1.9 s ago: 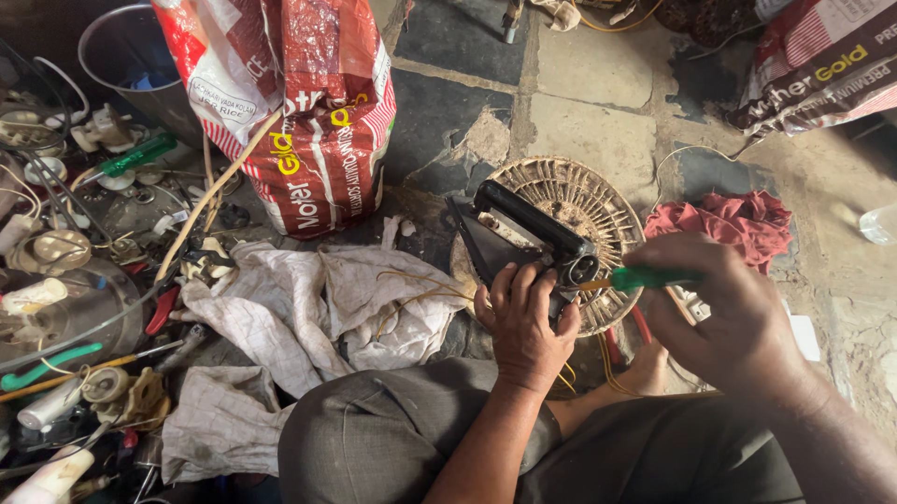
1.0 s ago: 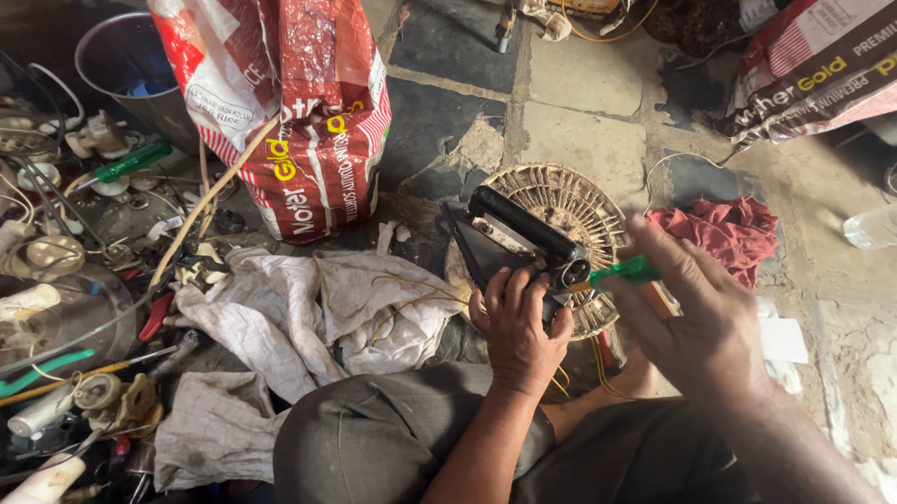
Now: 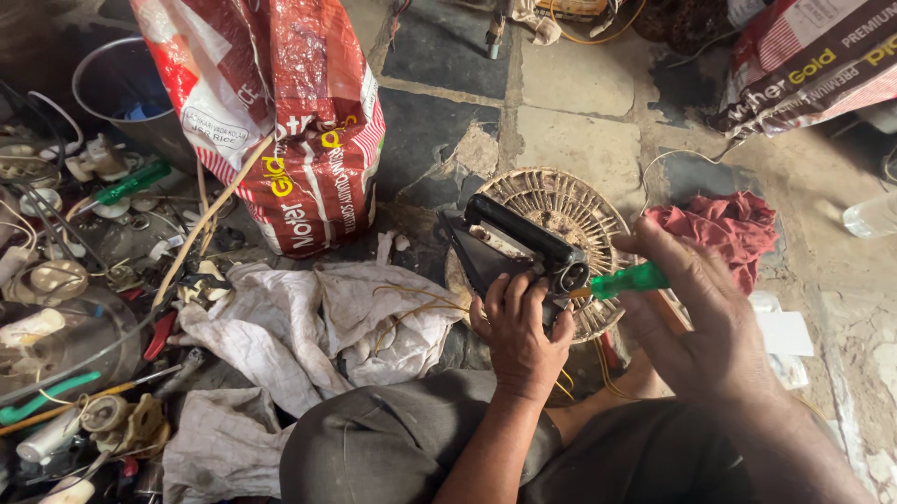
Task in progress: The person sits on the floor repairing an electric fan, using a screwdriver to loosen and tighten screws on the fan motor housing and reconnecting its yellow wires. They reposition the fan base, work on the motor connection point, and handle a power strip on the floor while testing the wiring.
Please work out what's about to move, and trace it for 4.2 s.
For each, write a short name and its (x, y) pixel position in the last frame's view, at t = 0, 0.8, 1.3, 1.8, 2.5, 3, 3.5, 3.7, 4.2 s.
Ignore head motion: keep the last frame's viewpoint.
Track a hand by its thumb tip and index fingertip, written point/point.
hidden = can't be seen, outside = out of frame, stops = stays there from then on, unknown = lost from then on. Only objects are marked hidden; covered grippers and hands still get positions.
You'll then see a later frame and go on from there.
green-handled screwdriver with yellow shaft: (611, 284) (673, 272) (625, 367) (607, 374) (625, 358) (622, 294) (613, 330) (611, 329) (613, 290)
left hand: (564, 310)/(541, 283) (562, 311)/(537, 280) (470, 300)/(493, 264) (515, 331)/(473, 269) (517, 323)/(474, 278) (525, 329)/(476, 286) (531, 328)/(483, 283) stops
right hand: (626, 303)/(645, 234) (718, 258)/(761, 202) (601, 330)/(597, 314) (627, 320)/(605, 316) (691, 322)/(649, 318) (655, 304)/(654, 289) (644, 364)/(650, 344) (640, 363)/(644, 342) (648, 303)/(642, 290)

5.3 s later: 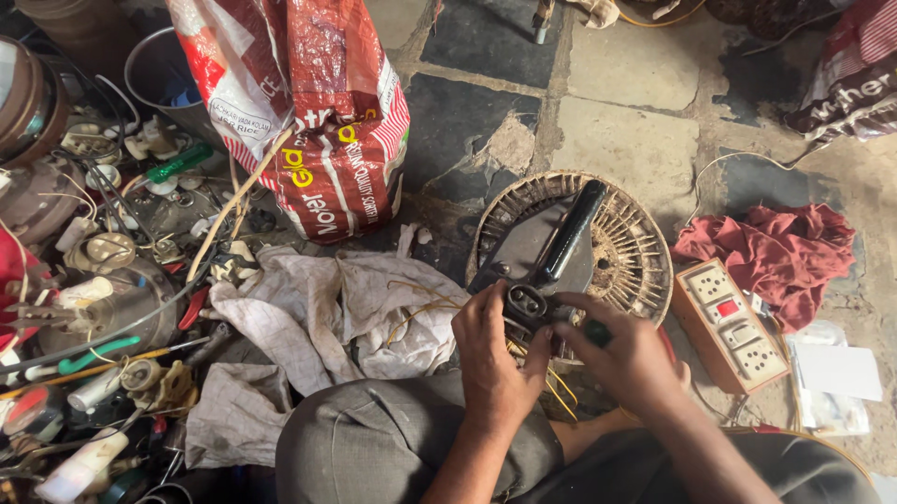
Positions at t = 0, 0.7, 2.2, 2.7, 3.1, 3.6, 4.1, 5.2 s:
green-handled screwdriver with yellow shaft: (597, 333) (612, 465) (626, 363) (649, 360) (598, 489) (551, 491) stops
left hand: (544, 332)/(498, 279) (541, 327)/(496, 286) (543, 333)/(498, 291) (540, 333)/(498, 287) (541, 331)/(499, 288) (522, 333)/(477, 297) (504, 332)/(470, 295) (607, 463)/(613, 425)
right hand: (568, 333)/(567, 304) (582, 386)/(576, 379) (656, 353)/(653, 354) (690, 352)/(654, 353) (607, 465)/(589, 445) outside (825, 486)/(833, 472) (769, 458)/(797, 451)

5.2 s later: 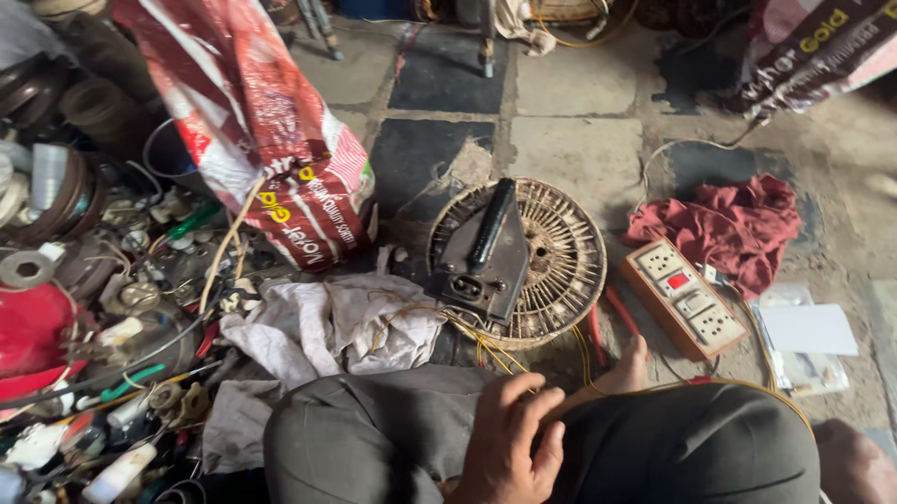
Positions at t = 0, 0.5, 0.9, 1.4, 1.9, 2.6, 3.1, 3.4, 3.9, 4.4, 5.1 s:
left hand: (560, 429)/(554, 390) (621, 429)/(621, 412) (551, 410)/(557, 413) (549, 401)/(556, 392) (536, 397)/(545, 391) (502, 320)/(449, 290) stops
right hand: (772, 433)/(803, 423) (684, 445)/(696, 423) (570, 431)/(573, 421) (568, 414)/(574, 408) (567, 406)/(572, 401) (542, 316)/(547, 309) (514, 311)/(514, 295) stops

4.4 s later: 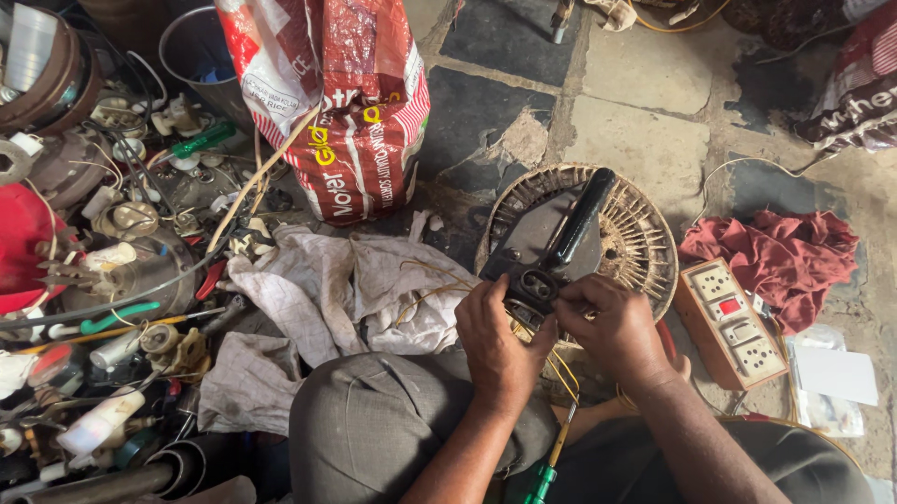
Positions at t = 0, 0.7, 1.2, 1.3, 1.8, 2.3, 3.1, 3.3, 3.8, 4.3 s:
green-handled screwdriver with yellow shaft: (549, 469) (549, 469) (549, 469) (549, 469) (549, 469) (567, 462) (616, 286) (617, 288) (607, 289) (597, 289)
right hand: (559, 309)/(565, 294) (557, 304)/(560, 290) (561, 307)/(564, 291) (562, 307)/(564, 292) (580, 378)/(579, 359) (569, 453)/(571, 407) (624, 291)/(682, 230) (626, 289)/(683, 228) (619, 297)/(643, 246) (620, 297)/(603, 259)

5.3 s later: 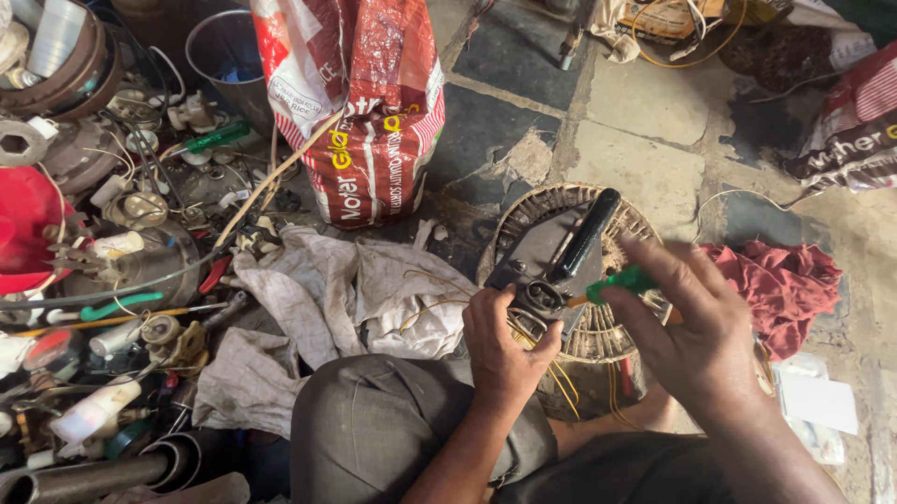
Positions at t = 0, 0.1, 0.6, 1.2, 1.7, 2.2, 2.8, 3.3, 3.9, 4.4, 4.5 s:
electric iron with black handle: (555, 263) (555, 263) (555, 264) (556, 264) (554, 264) (551, 264) (541, 254) (551, 258) (611, 261) (617, 249) (622, 249)
green-handled screwdriver with yellow shaft: (605, 290) (606, 290) (610, 295) (601, 301) (604, 297) (733, 319) (686, 373) (669, 387) (676, 397) (699, 370) (715, 376)
left hand: (556, 324)/(512, 287) (555, 325)/(511, 288) (556, 326)/(513, 288) (556, 325)/(512, 287) (557, 326)/(512, 287) (510, 323)/(499, 276) (510, 309)/(499, 273) (524, 313)/(509, 291) (631, 206)/(597, 202) (629, 207)/(609, 172) (627, 238)/(607, 187)
right hand: (610, 299)/(628, 240) (613, 297)/(635, 236) (620, 294)/(647, 248) (609, 307)/(634, 254) (605, 302)/(652, 265) (780, 345)/(777, 361) (695, 397)/(695, 373) (666, 402)/(661, 372) (665, 399)/(660, 370) (669, 382)/(694, 339) (685, 387)/(714, 345)

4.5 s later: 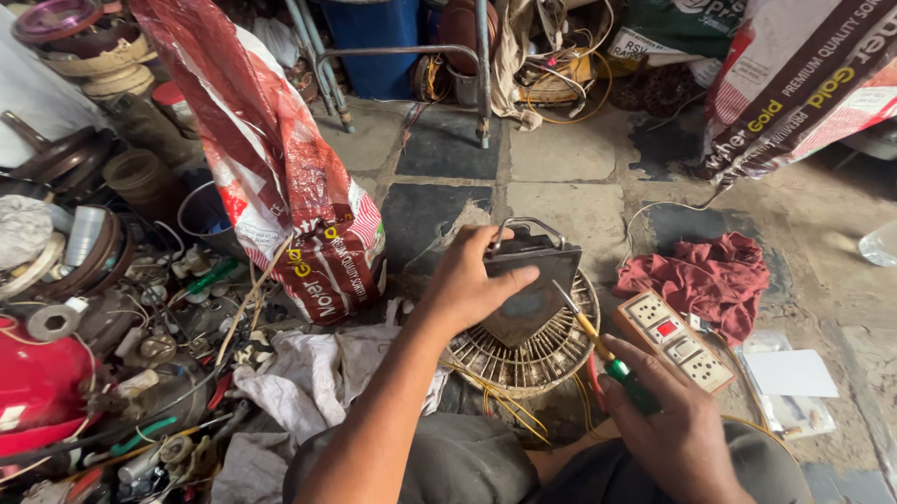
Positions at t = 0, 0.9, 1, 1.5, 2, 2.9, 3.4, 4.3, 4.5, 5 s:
electric iron with black handle: (530, 283) (527, 314) (531, 318) (547, 329) (542, 329) (538, 320) (531, 325) (515, 322) stops
green-handled screwdriver with yellow shaft: (614, 367) (631, 389) (618, 383) (644, 421) (629, 428) (637, 432) (621, 428) (597, 403) (598, 399) (620, 400)
left hand: (528, 273)/(505, 238) (531, 345)/(512, 297) (535, 348)/(514, 300) (553, 369)/(533, 323) (548, 367)/(526, 320) (548, 356)/(522, 310) (539, 358)/(513, 315) (527, 354)/(499, 310) (531, 358)/(505, 316) (523, 359)/(499, 316)
right hand: (605, 385)/(615, 342) (647, 430)/(626, 375) (639, 427)/(617, 378) (662, 469)/(646, 410) (649, 476)/(634, 424) (656, 474)/(638, 422) (641, 476)/(626, 420) (630, 458)/(599, 399) (631, 458)/(603, 403) (671, 466)/(626, 404)

